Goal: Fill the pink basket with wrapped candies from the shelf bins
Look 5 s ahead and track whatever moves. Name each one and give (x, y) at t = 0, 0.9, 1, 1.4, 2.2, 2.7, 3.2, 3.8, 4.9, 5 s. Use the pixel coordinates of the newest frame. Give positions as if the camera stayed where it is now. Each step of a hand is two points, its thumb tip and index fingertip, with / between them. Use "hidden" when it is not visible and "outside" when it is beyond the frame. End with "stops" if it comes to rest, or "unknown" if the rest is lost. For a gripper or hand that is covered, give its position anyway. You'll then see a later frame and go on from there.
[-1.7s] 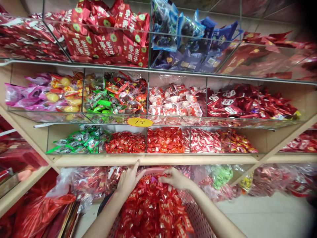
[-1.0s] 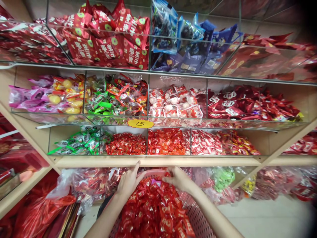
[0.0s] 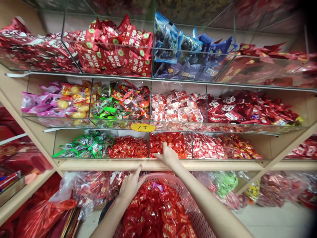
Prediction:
pink plastic basket: (162, 211) (170, 215) (170, 215) (166, 210) (166, 209) (169, 210) (167, 209) (168, 206) (166, 203) (166, 203)
right hand: (157, 153)/(162, 148) (179, 188)/(175, 177) (173, 178)/(171, 170) (159, 155)/(150, 147) (158, 155)/(154, 150) (161, 156)/(158, 150) (185, 205)/(178, 194) (170, 144)/(176, 135) (172, 138)/(173, 136) (173, 136)/(173, 135)

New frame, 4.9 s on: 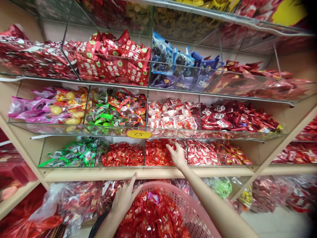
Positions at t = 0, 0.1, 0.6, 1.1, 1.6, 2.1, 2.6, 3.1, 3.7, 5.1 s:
pink plastic basket: (162, 215) (162, 214) (165, 225) (163, 224) (162, 224) (165, 218) (160, 211) (158, 212) (156, 213) (161, 232)
red wrapped candy: hidden (175, 146) (173, 191) hidden hidden hidden hidden hidden hidden hidden
red wrapped candy with gold print: hidden hidden hidden hidden hidden hidden hidden hidden (163, 150) (173, 171)
right hand: (168, 145)/(169, 142) (169, 143)/(169, 142) (171, 183)/(169, 184) (183, 211)/(176, 210) (176, 204)/(172, 201) (170, 157)/(166, 155) (157, 152)/(158, 148) (160, 151)/(160, 148) (160, 150)/(161, 147) (175, 175)/(173, 167)

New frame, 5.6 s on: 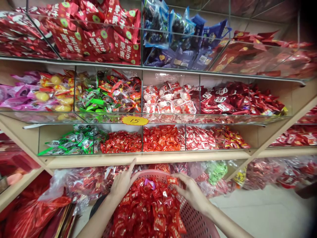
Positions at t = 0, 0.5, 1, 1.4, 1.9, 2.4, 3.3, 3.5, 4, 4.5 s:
pink plastic basket: (158, 209) (157, 206) (158, 202) (158, 200) (158, 199) (158, 199) (155, 194) (156, 198) (160, 207) (159, 210)
red wrapped candy with gold print: hidden hidden hidden hidden hidden hidden hidden (158, 141) (170, 178) (167, 179)
right hand: (175, 184)/(171, 178) (172, 184)/(168, 175) (169, 140)/(160, 136) (163, 139)/(159, 140) (165, 138)/(164, 135) (158, 147)/(159, 143) (152, 146)/(156, 144) (155, 144)/(159, 143) (167, 182)/(170, 180) (166, 182)/(168, 180)

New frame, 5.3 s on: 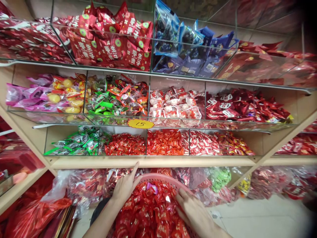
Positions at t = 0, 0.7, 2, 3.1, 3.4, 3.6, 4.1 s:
pink plastic basket: (158, 211) (161, 202) (159, 197) (157, 192) (146, 191) stops
right hand: (181, 206)/(177, 203) (171, 140)/(176, 138) (158, 139)/(159, 137) (165, 136)/(165, 136) (163, 138)/(163, 138) (163, 139)/(164, 139) (163, 138)/(161, 139)

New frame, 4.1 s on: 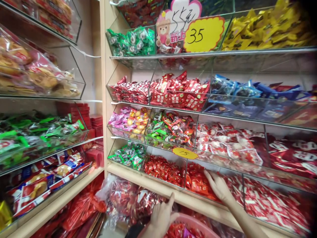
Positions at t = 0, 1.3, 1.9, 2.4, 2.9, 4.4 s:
pink plastic basket: (182, 231) outside outside outside outside outside
left hand: (177, 216)/(172, 192) (174, 211)/(172, 192) stops
right hand: (205, 172)/(202, 172) (202, 173)/(201, 170) (198, 170)/(200, 169) (200, 173)/(198, 168) (204, 168)/(202, 165) outside

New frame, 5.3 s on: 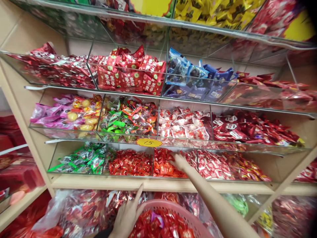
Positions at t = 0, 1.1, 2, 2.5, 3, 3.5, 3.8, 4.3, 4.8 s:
pink plastic basket: (162, 223) (166, 229) outside outside outside (168, 235) stops
red wrapped candy: hidden hidden hidden hidden hidden hidden hidden (179, 155) (186, 159)
right hand: (170, 160)/(168, 154) (178, 165)/(182, 165) outside outside (180, 211)/(185, 205) (158, 168)/(165, 159) (165, 168)/(166, 163) (176, 157)/(176, 158) (180, 158)/(181, 159)

